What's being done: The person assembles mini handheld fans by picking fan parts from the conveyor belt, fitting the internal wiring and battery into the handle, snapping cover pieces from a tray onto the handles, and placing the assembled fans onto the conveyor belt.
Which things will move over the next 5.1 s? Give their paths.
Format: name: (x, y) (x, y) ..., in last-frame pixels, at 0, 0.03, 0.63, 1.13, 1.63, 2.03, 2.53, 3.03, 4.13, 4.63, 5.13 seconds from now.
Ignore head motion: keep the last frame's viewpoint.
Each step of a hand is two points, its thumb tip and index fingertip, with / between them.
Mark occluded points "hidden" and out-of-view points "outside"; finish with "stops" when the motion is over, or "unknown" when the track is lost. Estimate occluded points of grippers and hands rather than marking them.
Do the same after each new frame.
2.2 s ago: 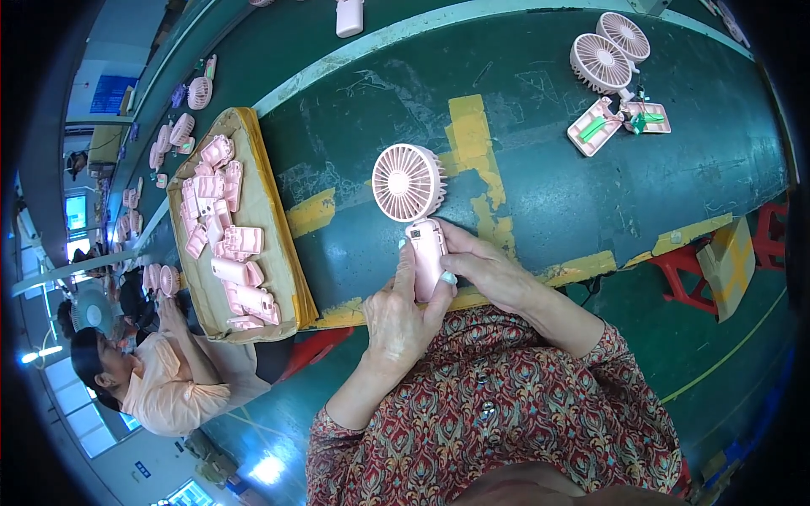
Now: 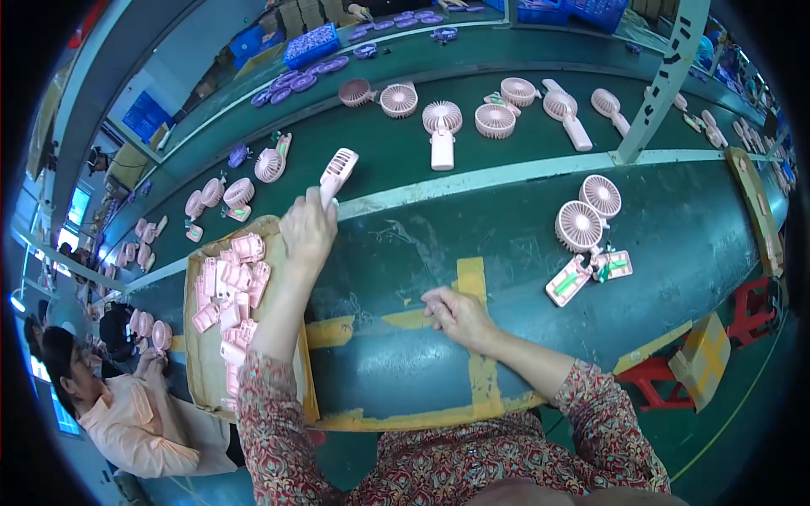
pink handheld fan: (334, 177) (331, 174) (366, 142) stops
pink handheld fan: (399, 100) (399, 100) (410, 94) (420, 126) (397, 283) (381, 361) (402, 402) (409, 394) (434, 357) stops
left hand: (330, 207)/(317, 202) (328, 200)/(316, 193) (409, 104)/(376, 109) (407, 136)/(403, 138) (384, 267)/(376, 239) (363, 310)/(358, 284) (396, 374)/(386, 327) (406, 350)/(391, 319) (432, 368)/(434, 364) stops
right hand: (434, 306)/(427, 300) (433, 306)/(427, 301) (429, 324)/(423, 311) (428, 322)/(423, 314) (453, 309)/(452, 257) (432, 378)/(431, 366) (445, 370)/(438, 374) (439, 396)/(434, 395) (453, 353)/(445, 365) (453, 354)/(444, 361) (465, 338)/(445, 353)

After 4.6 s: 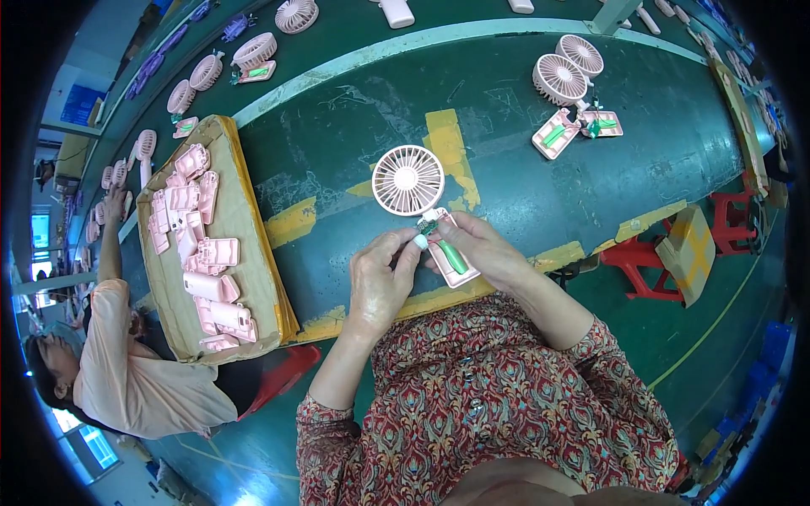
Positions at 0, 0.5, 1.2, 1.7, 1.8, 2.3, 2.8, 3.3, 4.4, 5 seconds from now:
pink handle cover: hidden hidden hidden hidden hidden hidden hidden hidden (372, 246) (418, 254)
left hand: (414, 245)/(412, 231) (414, 244)/(414, 236) (413, 240)/(413, 235) (410, 244)/(412, 237) (410, 246)/(416, 228) (415, 262)/(424, 233) (414, 261)/(428, 234) (349, 244)/(349, 215) (372, 281)/(346, 243) (433, 279)/(395, 242)
right hand: (440, 220)/(430, 232) (452, 200)/(430, 223) (444, 218)/(427, 229) (442, 221)/(423, 230) (441, 222)/(423, 230) (433, 246)/(419, 237) (431, 244)/(416, 227) (452, 224)/(437, 224) (440, 228)/(422, 227) (439, 231)/(420, 223)

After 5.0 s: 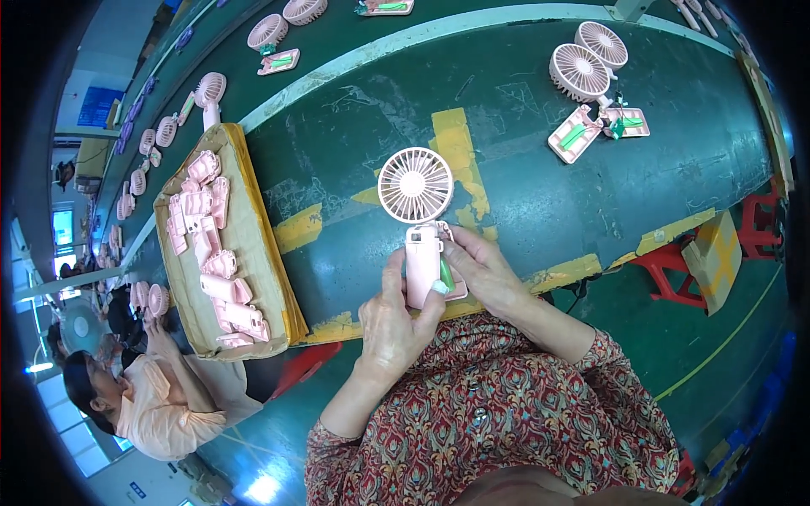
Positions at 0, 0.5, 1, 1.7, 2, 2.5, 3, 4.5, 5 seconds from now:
pink handheld fan: (424, 216) (426, 217) (418, 224) (408, 241) (416, 233) (415, 251) (390, 208) outside outside
pink handheld fan: (271, 40) (271, 40) (271, 40) (271, 40) (271, 40) (271, 40) (271, 40) outside (415, 158)
pink handle cover: (423, 266) (436, 260) (428, 266) (406, 292) (405, 295) (391, 317) (370, 267) outside outside
left hand: (437, 291)/(399, 253) (445, 290)/(402, 251) (443, 295)/(407, 255) (461, 299)/(413, 255) (452, 282)/(445, 274) (460, 298)/(454, 286) (424, 259)/(432, 248) (397, 23)/(405, 12) (452, 238)/(459, 211)
right hand: (445, 241)/(427, 231) (447, 243)/(428, 229) (444, 255)/(426, 232) (441, 257)/(430, 236) (451, 250)/(430, 233) (449, 265)/(432, 244) (427, 229)/(416, 219) (405, 179)/(397, 172) (448, 174)/(416, 192)

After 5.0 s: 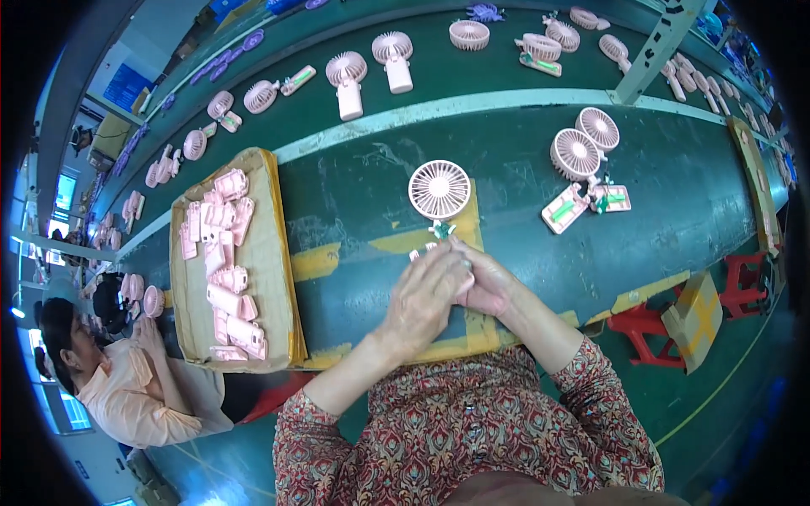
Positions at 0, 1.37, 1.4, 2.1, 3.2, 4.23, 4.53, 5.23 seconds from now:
pink handheld fan: (440, 218) (419, 309) (419, 308) (427, 296) (435, 279) (435, 280) (433, 280) (424, 288)
left hand: (454, 288)/(464, 266) (424, 290)/(393, 243) (424, 288)/(393, 243) (429, 276)/(400, 240) (423, 309)/(422, 301) (427, 312)/(430, 302) (430, 322)/(443, 297) (447, 316)/(456, 285)
right hand: (457, 235)/(427, 247) (455, 313)/(441, 317) (454, 317)/(440, 317) (452, 313)/(440, 313) (464, 282)/(440, 293) (454, 291)/(438, 294) (447, 309)/(435, 300) (466, 294)/(452, 287)

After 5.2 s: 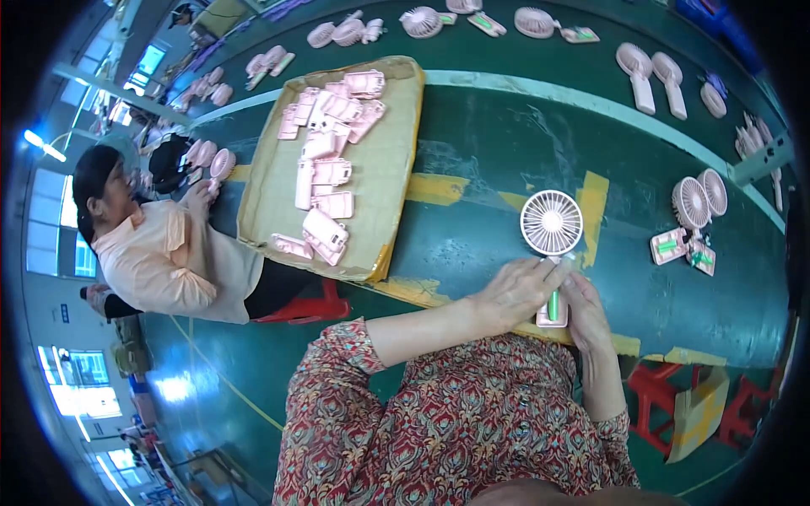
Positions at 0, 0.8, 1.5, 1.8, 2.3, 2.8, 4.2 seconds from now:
pink handheld fan: (552, 249) (570, 237) (576, 238) (584, 235) (597, 236) (595, 237) (614, 256)
pink handle cover: hidden hidden (535, 247) (537, 245) (616, 263) (612, 265) (594, 284)
left hand: (542, 289)/(564, 263) (334, 116)/(335, 112) (475, 250)/(465, 213) (477, 278)/(462, 247) (520, 308)/(511, 261) (519, 307)/(512, 262) (546, 322)/(539, 299)
right hand: (563, 276)/(550, 265) (559, 266)/(539, 260) (552, 265)/(533, 257) (552, 264)/(533, 254) (550, 266)/(533, 251) (540, 287)/(528, 253) (569, 290)/(560, 262)

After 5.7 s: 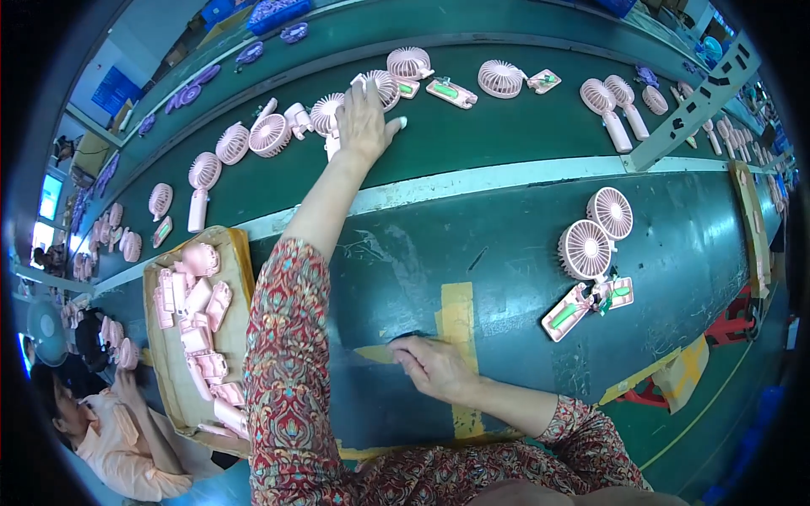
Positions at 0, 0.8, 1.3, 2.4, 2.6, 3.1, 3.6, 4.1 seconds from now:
pink handheld fan: (381, 90) (404, 170) (354, 408) (359, 467) (367, 473) (379, 470) (393, 427) (403, 420)
left hand: (396, 124)/(370, 82) (360, 162)/(360, 145) (339, 382)/(323, 352) (334, 446)/(329, 391) (350, 430)/(337, 385) (371, 423)/(352, 378) (428, 433)/(418, 421) (410, 419)/(404, 412)
right hand: (400, 357)/(396, 346) (403, 352)/(396, 343) (391, 334)/(373, 320) (412, 412)/(407, 412) (403, 448)/(401, 432) (404, 447)/(401, 436) (423, 416)/(422, 409) (423, 397)/(416, 401)

